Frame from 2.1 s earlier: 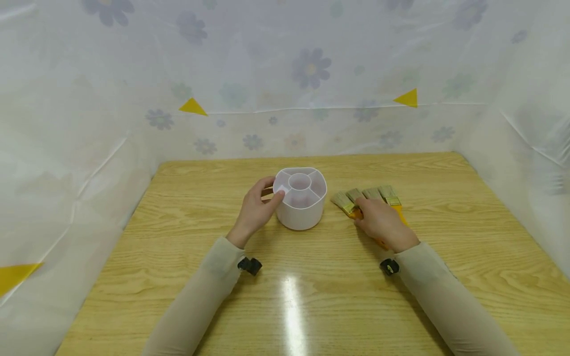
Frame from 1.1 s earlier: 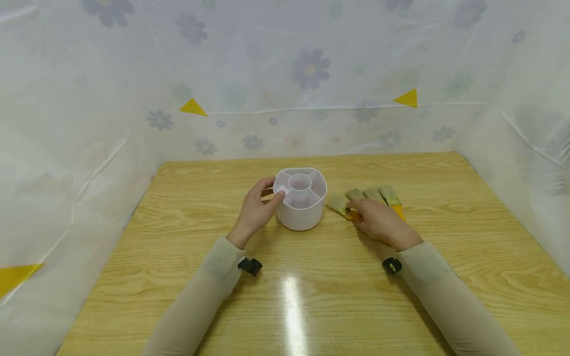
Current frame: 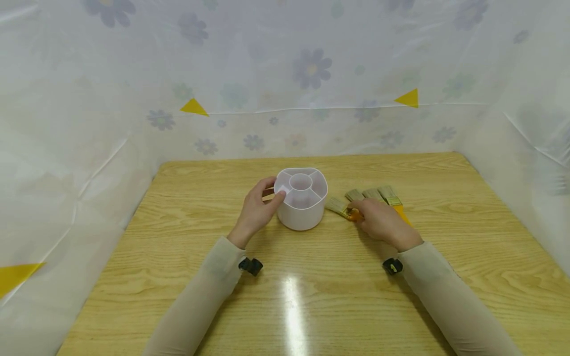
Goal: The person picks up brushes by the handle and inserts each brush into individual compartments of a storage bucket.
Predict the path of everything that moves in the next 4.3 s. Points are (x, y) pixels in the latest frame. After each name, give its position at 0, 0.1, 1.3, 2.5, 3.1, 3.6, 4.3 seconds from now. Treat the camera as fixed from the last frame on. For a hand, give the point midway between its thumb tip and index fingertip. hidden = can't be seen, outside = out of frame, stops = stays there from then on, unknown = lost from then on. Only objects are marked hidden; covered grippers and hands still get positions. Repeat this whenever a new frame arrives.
orange-handled paintbrush: (356, 215) (356, 213) (362, 194) (362, 188) (359, 188) (356, 186) (340, 183)
right hand: (355, 215) (356, 213) (361, 192) (359, 186) (357, 186) (355, 186) (338, 182)

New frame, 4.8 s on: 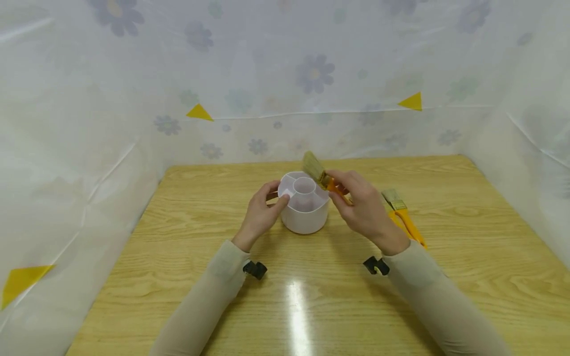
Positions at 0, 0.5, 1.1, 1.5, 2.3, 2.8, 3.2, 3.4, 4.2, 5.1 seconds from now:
orange-handled paintbrush: hidden (325, 184) (316, 185) (309, 184) (300, 182) (301, 183) (302, 188) (303, 190) (306, 194) (305, 197)

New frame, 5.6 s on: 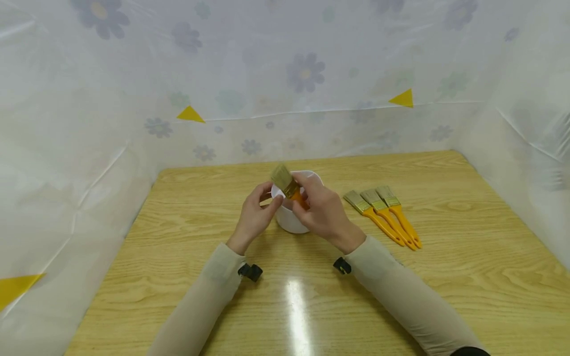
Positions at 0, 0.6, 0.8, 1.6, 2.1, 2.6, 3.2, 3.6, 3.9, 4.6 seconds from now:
right hand: (295, 187) (294, 190) (292, 190) (292, 191) (290, 194) (285, 196) (287, 198) (294, 198) (303, 196) (318, 194)

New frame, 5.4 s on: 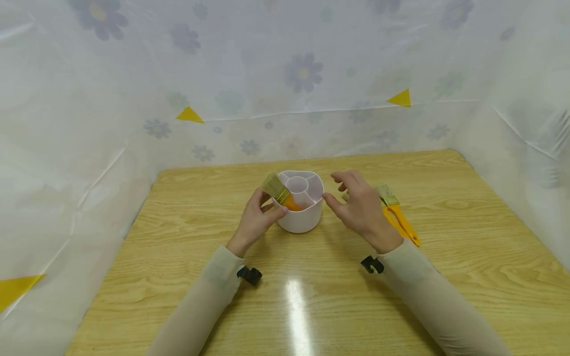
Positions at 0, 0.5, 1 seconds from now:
right hand: (329, 187) (337, 184) (344, 183)

